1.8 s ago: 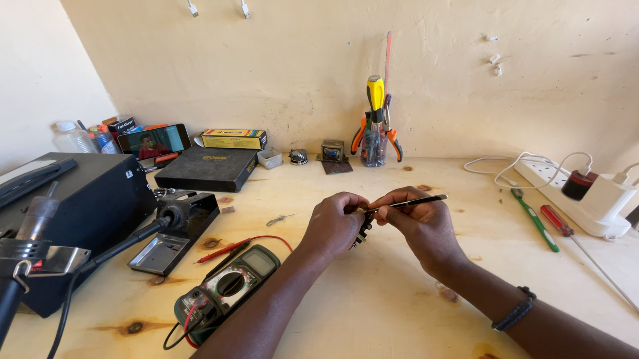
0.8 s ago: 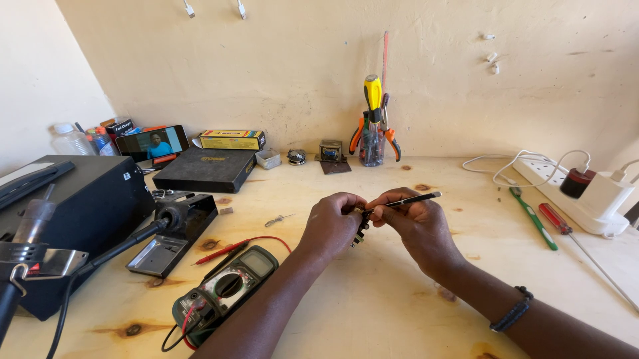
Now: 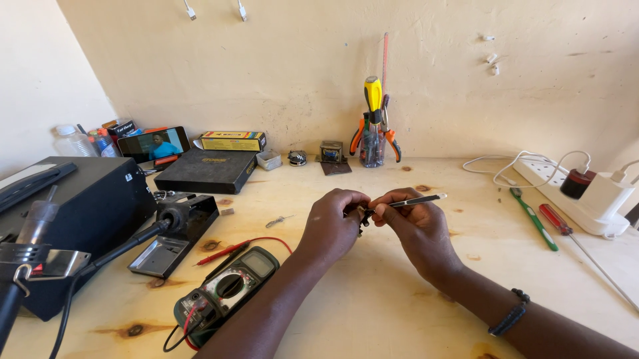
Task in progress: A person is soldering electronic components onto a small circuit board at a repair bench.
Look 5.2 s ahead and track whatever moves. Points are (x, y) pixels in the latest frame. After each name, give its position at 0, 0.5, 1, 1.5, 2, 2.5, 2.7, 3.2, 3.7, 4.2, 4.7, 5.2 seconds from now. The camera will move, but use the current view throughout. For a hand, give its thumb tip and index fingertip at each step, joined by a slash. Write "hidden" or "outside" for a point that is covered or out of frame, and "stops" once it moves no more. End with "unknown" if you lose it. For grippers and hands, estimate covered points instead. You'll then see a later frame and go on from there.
small green circuit board: (363, 218) (368, 209) (365, 214) (354, 210) (364, 214) (355, 206) (354, 205) (358, 206) (355, 205) (370, 218) stops
black tweezers: (410, 201) (413, 222) (408, 225) (408, 218) (415, 215) (425, 214) (423, 207) (424, 202) (423, 201) (418, 207) (419, 207) (414, 213)
left hand: (361, 211)/(369, 200) (360, 209)/(372, 198) (357, 211)/(366, 195) (371, 212)/(369, 191) (362, 225)/(370, 205) (349, 216)/(356, 200) (351, 215)/(358, 201) (349, 217)/(362, 203) (353, 213)/(360, 197) (365, 218)/(365, 197) (367, 225)/(370, 200) (368, 226)/(373, 199)
right hand: (378, 207)/(376, 204) (385, 206)/(377, 201) (378, 213)/(373, 209) (374, 212)/(373, 205) (377, 208)/(377, 205) (388, 200)/(377, 200) (389, 194)/(384, 192) (383, 209)/(388, 199) (382, 208)/(389, 199) (389, 212)/(390, 205) (393, 210)/(391, 203) (386, 217)/(382, 210)

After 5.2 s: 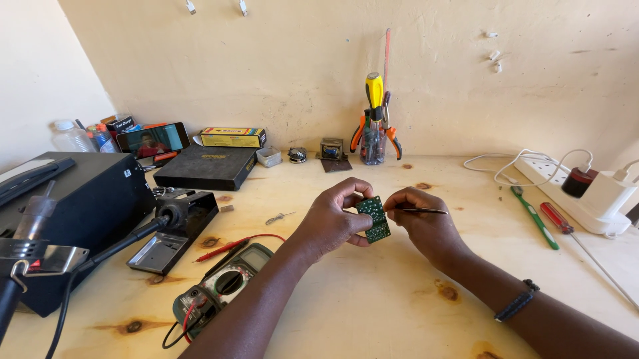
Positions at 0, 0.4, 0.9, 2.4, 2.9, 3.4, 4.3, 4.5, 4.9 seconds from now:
small green circuit board: (373, 219) (372, 220) (377, 216) (363, 205) (359, 199) (365, 204) (362, 212) (360, 213) (368, 210)
black tweezers: (416, 210) (416, 209) (425, 200) hidden hidden hidden hidden hidden hidden
left hand: (370, 223)/(375, 196) (370, 224)/(374, 197) (378, 213)/(374, 198) (357, 200)/(358, 186) (353, 202)/(349, 185) (358, 206)/(355, 189) (356, 216)/(355, 195) (354, 216)/(355, 195) (361, 212)/(360, 192)
right hand: (387, 214)/(384, 207) (389, 213)/(387, 205) (430, 207)/(438, 211) (384, 185)/(380, 189) (371, 205)/(373, 193) (380, 201)/(382, 188) (385, 204)/(379, 201) (384, 210)/(379, 209) (387, 194)/(387, 191)

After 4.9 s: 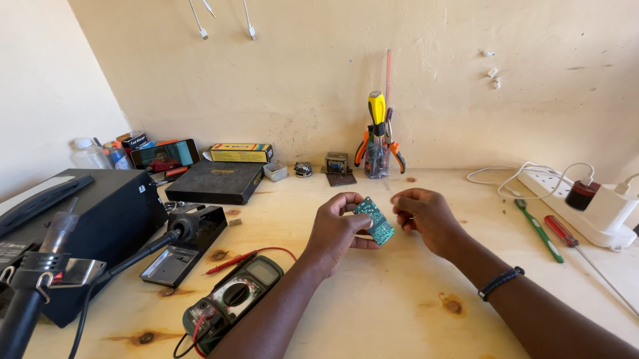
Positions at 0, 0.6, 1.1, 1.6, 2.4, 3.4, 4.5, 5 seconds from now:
piece of solder wire: hidden (351, 195) (349, 192) (349, 191) (338, 200) stops
left hand: (367, 223)/(366, 203) (367, 230)/(366, 210) (366, 226)/(364, 205) (367, 227)/(365, 206) (341, 205)/(347, 199) (343, 192)/(343, 190) (343, 197)/(347, 194) (342, 198)/(348, 197)
right hand: (392, 205)/(392, 202) (377, 221)/(369, 218) (370, 218)/(361, 210) (369, 219)/(361, 212) (377, 216)/(374, 212) (373, 216)/(374, 211) (371, 216)/(365, 210) (368, 202)/(366, 190)

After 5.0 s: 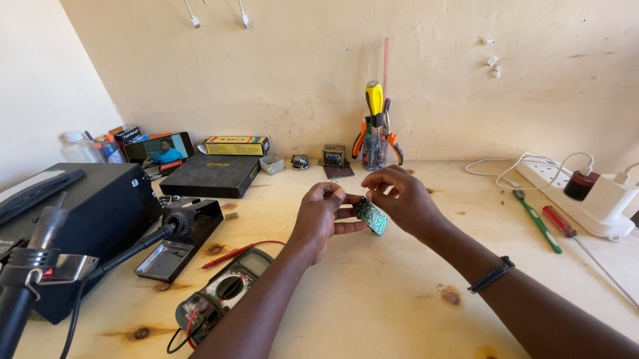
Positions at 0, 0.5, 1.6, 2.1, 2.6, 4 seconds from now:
right hand: (366, 195)/(365, 183) (363, 193)/(365, 193) (374, 191)/(371, 196) (372, 199)/(366, 195) (367, 196)/(362, 194) (371, 226)/(367, 203)

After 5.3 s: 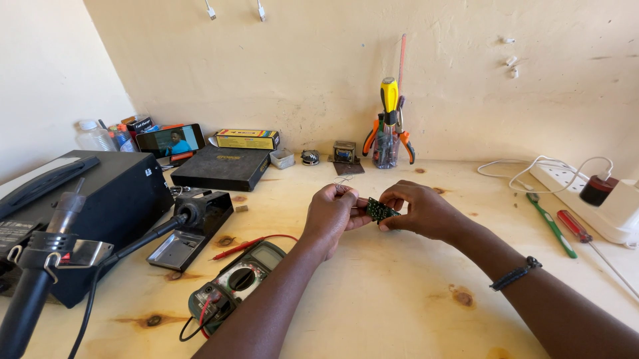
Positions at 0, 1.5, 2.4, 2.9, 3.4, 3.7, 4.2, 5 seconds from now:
black corded soldering iron: (159, 231) (159, 231) (159, 231) (159, 231) (147, 239) (125, 252) (370, 122) (360, 143)
right hand: (382, 225)/(380, 202) (378, 225)/(379, 203) (374, 194)/(378, 178) (169, 236)/(155, 217) (145, 256)/(137, 240) (124, 258)/(103, 252) (370, 101)/(367, 113) (348, 152)/(347, 151)

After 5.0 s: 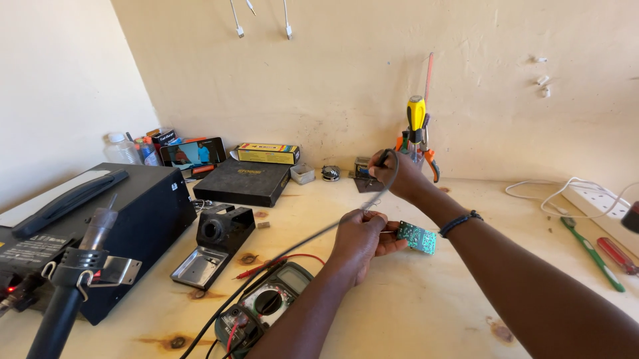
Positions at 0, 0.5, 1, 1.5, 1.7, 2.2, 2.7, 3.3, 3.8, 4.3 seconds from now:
piece of solder wire: hidden hidden (370, 204) (370, 205) (371, 204) (369, 205) (373, 206) (363, 209) (361, 217) hidden
black corded soldering iron: (382, 160) (385, 159) (448, 157) (434, 163) (438, 164) (431, 170) (431, 170) (436, 150) (426, 210) (418, 214)
left hand: (383, 217)/(385, 218) (383, 217)/(385, 219) (384, 215)/(384, 216) (386, 215)/(384, 216) (388, 215)/(384, 215) (384, 217)/(380, 215) (382, 215)/(378, 217) (376, 215)/(369, 203) (370, 225)/(376, 220) (381, 243)/(388, 237)
right hand: (372, 169)/(370, 169) (376, 169)/(372, 165) (442, 141)/(442, 146) (430, 168)/(428, 158) (431, 160)/(435, 158) (424, 169)/(427, 164) (422, 167)/(425, 162) (424, 155)/(429, 149) (415, 212)/(408, 201) (406, 247)/(407, 218)

